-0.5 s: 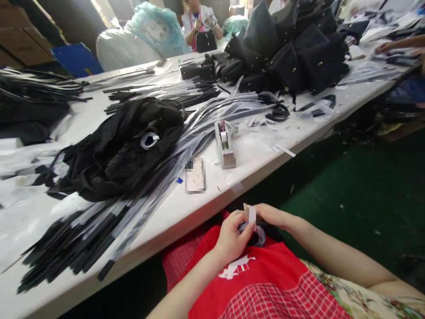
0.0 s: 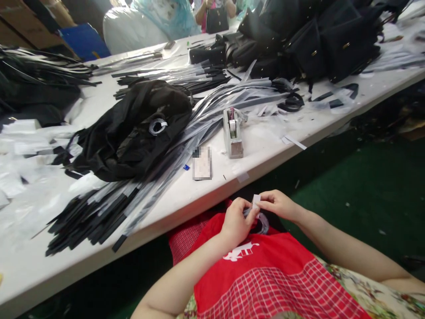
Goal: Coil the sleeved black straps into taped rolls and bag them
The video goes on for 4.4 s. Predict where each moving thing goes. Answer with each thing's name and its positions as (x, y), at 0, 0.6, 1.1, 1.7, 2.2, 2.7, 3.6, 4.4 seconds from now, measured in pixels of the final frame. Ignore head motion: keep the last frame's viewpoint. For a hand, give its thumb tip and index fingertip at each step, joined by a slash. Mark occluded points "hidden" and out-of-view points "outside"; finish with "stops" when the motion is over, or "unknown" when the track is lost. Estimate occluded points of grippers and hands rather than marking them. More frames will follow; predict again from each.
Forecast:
black strap in clear sleeve: (257, 222) (257, 223) (241, 211) (237, 211) (231, 191) (229, 191) (215, 177) (119, 125)
white paper strip: (256, 203) (254, 216) (240, 205) (237, 207) (231, 193) (229, 193) (212, 180) hidden
left hand: (257, 208)/(252, 213) (263, 221)/(257, 218) (244, 205)/(242, 202) (239, 205)/(238, 202) (232, 193)/(229, 187) (229, 194)/(227, 187) (210, 183)/(211, 173) (173, 144)/(174, 140)
right hand: (255, 203)/(258, 210) (255, 213)/(252, 214) (251, 192)/(239, 186) (232, 143)/(234, 147) (239, 188)/(243, 194) (231, 198)/(241, 204) (227, 192)/(235, 197) (240, 195)/(245, 201)

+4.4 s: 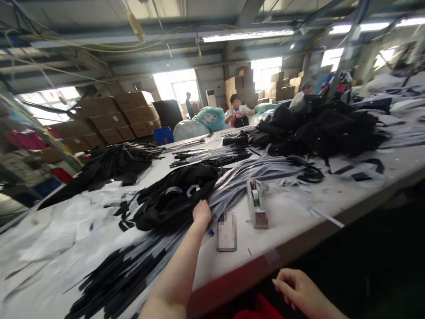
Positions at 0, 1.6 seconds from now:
left hand: (206, 207)/(206, 204) outside
right hand: (270, 280)/(279, 294) outside

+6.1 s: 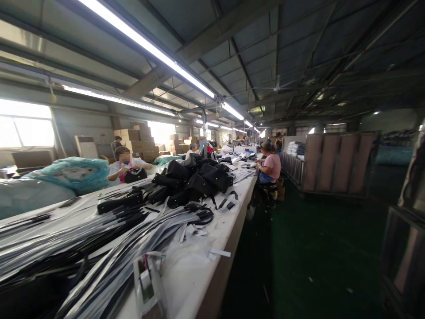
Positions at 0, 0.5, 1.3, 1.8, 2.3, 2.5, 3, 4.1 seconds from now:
white paper strip: (221, 253) (221, 253) (221, 253) (221, 253) (221, 253) (221, 253) (221, 255) outside

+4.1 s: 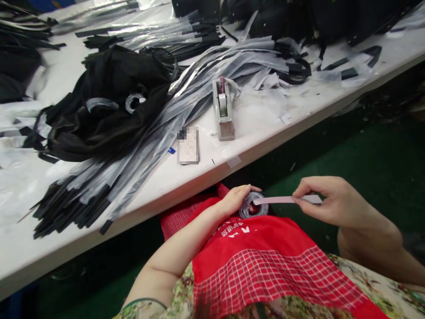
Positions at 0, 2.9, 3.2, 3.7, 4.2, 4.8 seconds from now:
black strap in clear sleeve: (254, 206) (260, 209) (247, 199) (239, 188) (228, 184) (221, 177)
white paper strip: (282, 200) (262, 206) (250, 189) (240, 181) (228, 187) (218, 181)
left hand: (253, 185)/(261, 192) (273, 205)/(270, 201) (251, 188)/(254, 183) (243, 177)/(243, 174) (229, 188)/(228, 178) (220, 182)/(218, 172)
right hand: (298, 199)/(298, 202) (266, 204)/(262, 204) (261, 202)/(249, 185) (250, 195)/(238, 177) (222, 111)/(222, 121) (225, 143)/(227, 148)

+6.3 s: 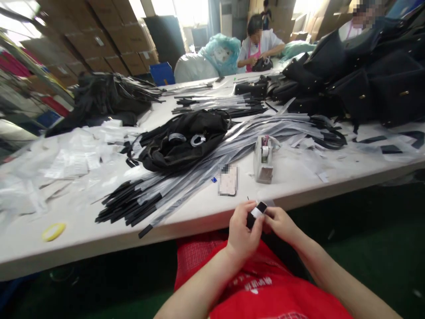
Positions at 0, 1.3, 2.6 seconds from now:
black strap in clear sleeve: (256, 214) (172, 142) (172, 142)
left hand: (262, 219)/(261, 208) (210, 160)/(209, 156) (279, 270)/(270, 271)
right hand: (258, 218)/(262, 226) (273, 229)/(274, 236) outside/(422, 247)

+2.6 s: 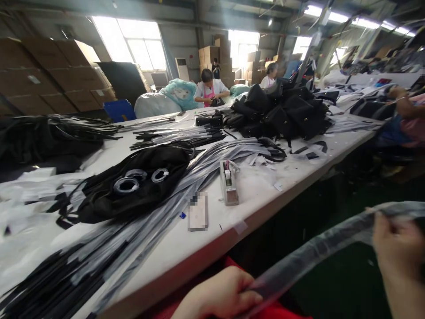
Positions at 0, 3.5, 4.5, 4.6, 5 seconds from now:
black strap in clear sleeve: (319, 248) (237, 223) (258, 233) (259, 242) (245, 226)
right hand: (356, 221)/(347, 229) (262, 249)/(254, 247) (266, 228)/(267, 234) (262, 232)/(258, 226) (249, 247)/(247, 244)

